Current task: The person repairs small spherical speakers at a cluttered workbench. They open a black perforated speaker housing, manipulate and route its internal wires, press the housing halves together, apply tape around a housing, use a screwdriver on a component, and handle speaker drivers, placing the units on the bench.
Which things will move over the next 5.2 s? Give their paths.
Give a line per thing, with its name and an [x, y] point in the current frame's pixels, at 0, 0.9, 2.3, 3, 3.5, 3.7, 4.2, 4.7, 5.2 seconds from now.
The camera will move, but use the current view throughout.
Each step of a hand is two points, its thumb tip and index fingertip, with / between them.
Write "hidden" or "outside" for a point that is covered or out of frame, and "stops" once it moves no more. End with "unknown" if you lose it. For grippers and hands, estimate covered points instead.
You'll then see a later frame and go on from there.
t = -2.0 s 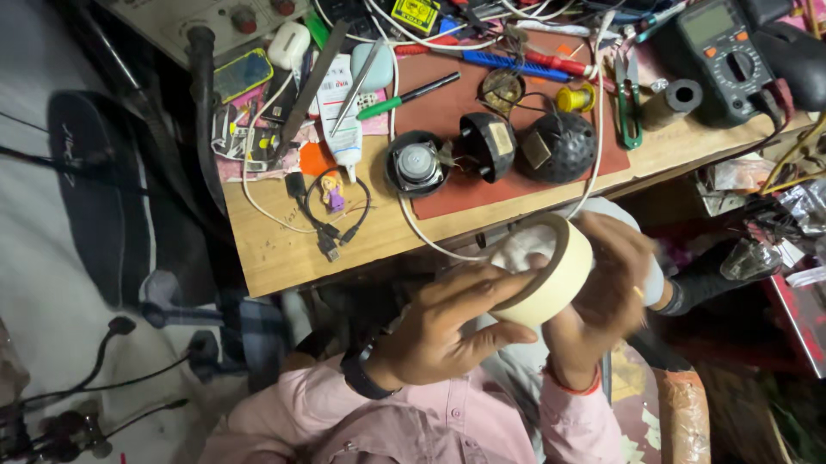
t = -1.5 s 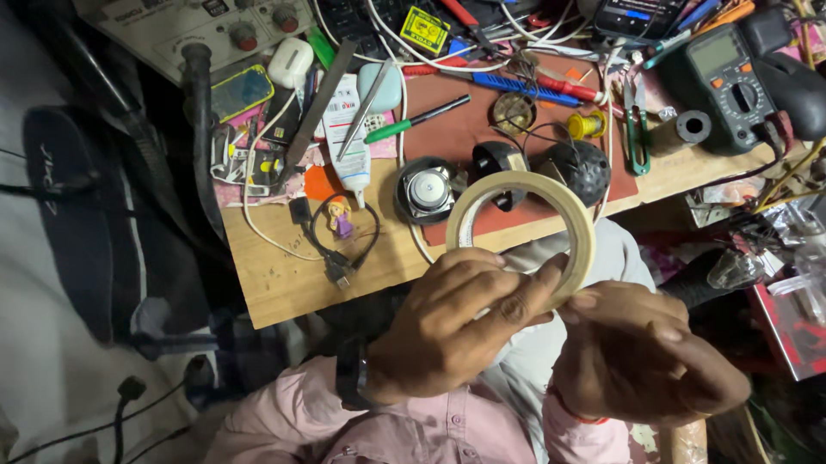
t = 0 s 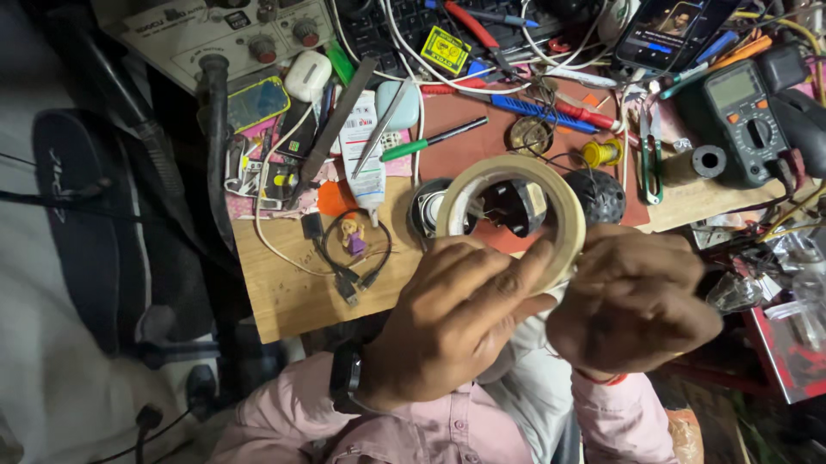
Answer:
roll of masking tape: [510, 228] [561, 239] hidden hidden hidden hidden hidden hidden hidden
small piece of masking tape: hidden [672, 310] [517, 286] [488, 252] [483, 251] [485, 254] [483, 251] [482, 247] [480, 243]
left hand: [545, 305]/[548, 242] [512, 271]/[531, 225] unknown
right hand: [581, 261]/[643, 275] [608, 248]/[636, 264] [528, 296]/[540, 281] [477, 260]/[501, 257] [473, 253]/[514, 256] [473, 253]/[510, 259] [471, 245]/[486, 232] [471, 245]/[488, 231] [480, 252]/[499, 247]

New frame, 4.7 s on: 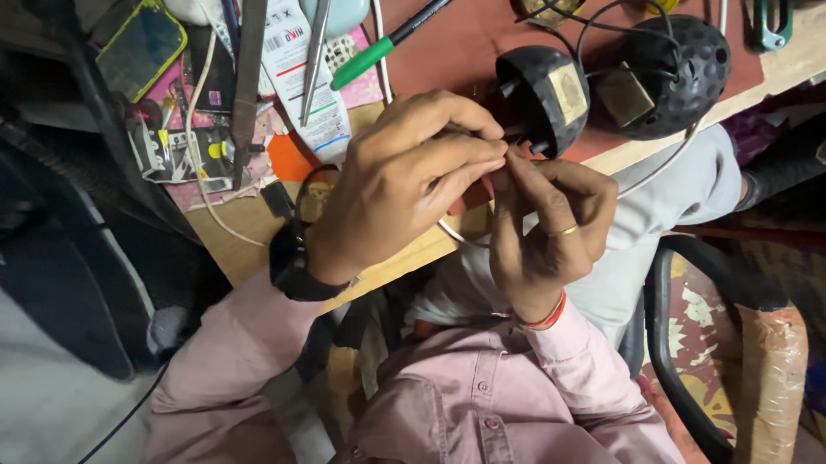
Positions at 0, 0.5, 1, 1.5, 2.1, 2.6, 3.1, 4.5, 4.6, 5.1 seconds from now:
small piece of masking tape: [515, 177] [512, 172] [506, 177] [498, 167] [492, 159] [495, 162] [500, 161] [498, 153] [498, 153] hidden
left hand: [495, 162]/[493, 145] [493, 159]/[486, 138] [487, 160]/[488, 144] [486, 164]/[485, 149] [484, 160]/[476, 147] [482, 162]/[480, 136] [493, 163]/[488, 141] [478, 181]/[481, 122] [472, 188]/[474, 120] [462, 204]/[456, 60]
right hand: [500, 173]/[522, 154] [514, 182]/[541, 174] [511, 181]/[530, 177] [503, 171]/[531, 167] [489, 166]/[511, 149] [501, 167]/[515, 154] [507, 163]/[522, 154] [494, 177]/[512, 161] [509, 181]/[525, 163] [551, 158]/[594, 119]

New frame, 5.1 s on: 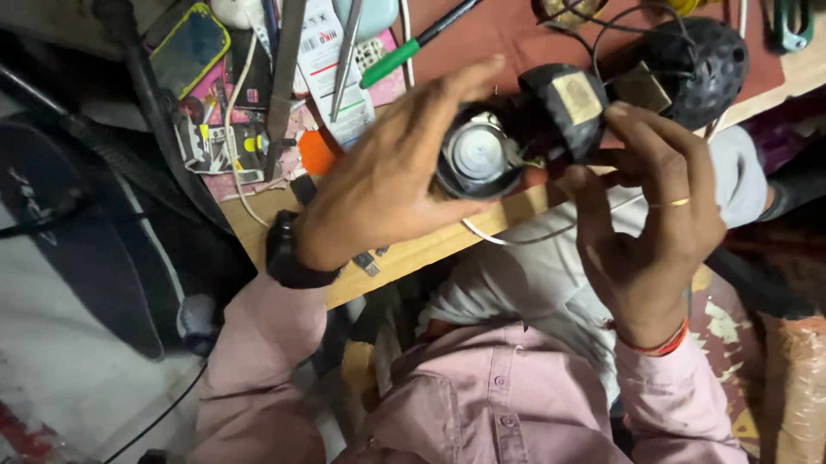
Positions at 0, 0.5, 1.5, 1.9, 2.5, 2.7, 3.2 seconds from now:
black dimpled housing half with beige pad: [564, 112] [561, 114] [540, 128] [542, 117] [525, 116] [513, 140] [507, 146]
black housing half with speaker driver: [479, 153] [488, 149] [488, 154] [482, 169] [482, 169] [482, 169] [499, 171]
black dimpled spherical speaker: [685, 72] [685, 72] [685, 72] [679, 74] [672, 75] [670, 76] [661, 96]
left hand: [487, 206]/[487, 64] [494, 199]/[476, 51] [547, 206]/[524, 70] [564, 134]/[551, 57] [523, 142]/[522, 61] [500, 164]/[526, 95] [482, 172]/[504, 112]
right hand: [578, 162]/[624, 124] [587, 172]/[609, 100] [551, 174]/[610, 124] [640, 103]/[613, 72] [643, 101]/[630, 82] [699, 112]/[705, 97] [633, 158]/[710, 76]

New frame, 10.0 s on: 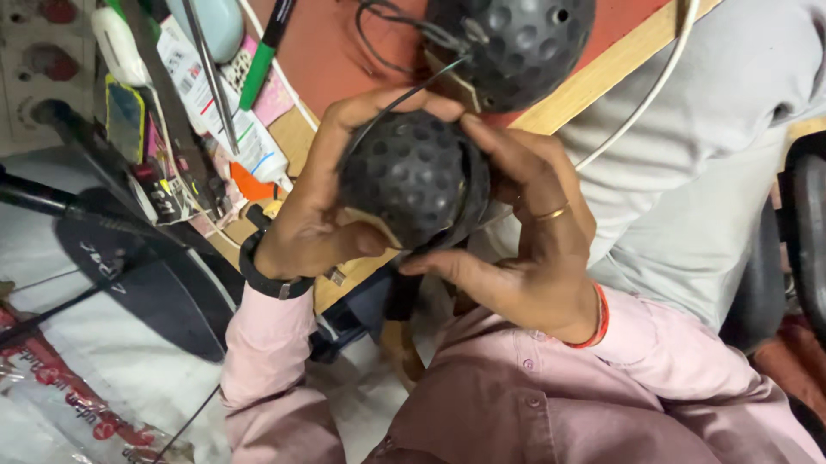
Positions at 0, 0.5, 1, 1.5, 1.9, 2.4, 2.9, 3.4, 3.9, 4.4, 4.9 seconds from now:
black dimpled housing half with beige pad: [405, 177] [406, 187] [406, 186] [404, 190] [410, 191] [416, 175] [424, 167] [422, 164] [398, 188] [403, 200] [405, 196]
black housing half with speaker driver: [465, 206] [462, 209] [462, 210] [453, 232] [439, 252] [453, 236] [461, 226] [460, 218] [437, 228] [447, 213] [452, 201]
left hand: [394, 246]/[399, 97] [389, 251]/[395, 116] [392, 247]/[400, 114] [386, 244]/[419, 119] [339, 247]/[399, 103] [348, 219]/[390, 107] [341, 218]/[384, 121] [367, 230]/[378, 107] [363, 252]/[356, 123] [425, 270]/[388, 129] [424, 266]/[371, 110]
right hand: [415, 264]/[480, 122] [418, 271]/[478, 143] [409, 264]/[471, 130] [441, 275]/[485, 127] [480, 238]/[492, 126] [437, 271]/[493, 109] [481, 247]/[505, 152] [466, 245]/[499, 149] [431, 260]/[463, 131] [417, 260]/[446, 116] [436, 253]/[481, 141]

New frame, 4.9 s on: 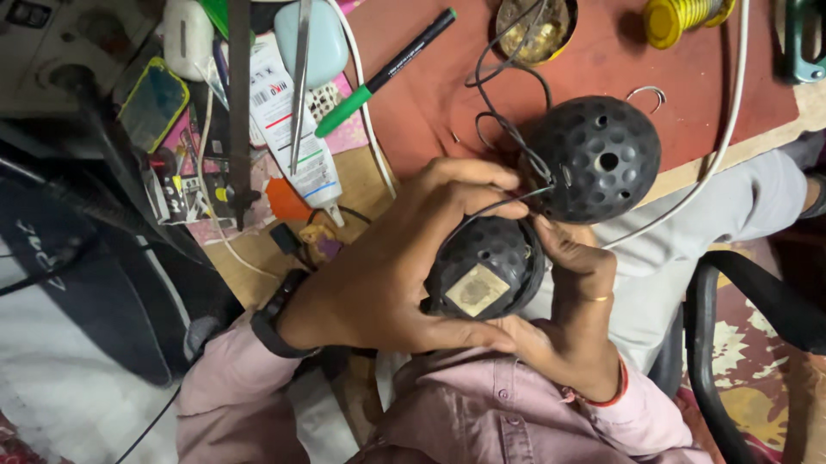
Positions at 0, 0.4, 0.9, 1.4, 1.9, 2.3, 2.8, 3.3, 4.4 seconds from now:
black dimpled housing half with beige pad: [483, 268] [462, 242] [459, 224] [458, 227] [460, 235] [461, 240] [461, 242] [479, 244] [479, 244]
black housing half with speaker driver: [529, 281] [485, 281] [475, 276] [470, 276] [472, 283] [467, 285] [469, 286] [472, 284] [439, 268]
left hand: [503, 335]/[503, 203] [466, 295]/[482, 180] [454, 289]/[472, 166] [454, 291]/[470, 174] [475, 293]/[477, 188] [466, 297]/[481, 194] [470, 299]/[483, 189] [496, 327]/[494, 177] [454, 331]/[460, 214]
right hand: [484, 318]/[545, 232] [479, 294]/[539, 238] [487, 277]/[519, 249] [488, 280]/[522, 241] [489, 282]/[531, 242] [481, 285]/[523, 227] [482, 267]/[504, 227] [509, 241]/[523, 211] [519, 284]/[551, 207]

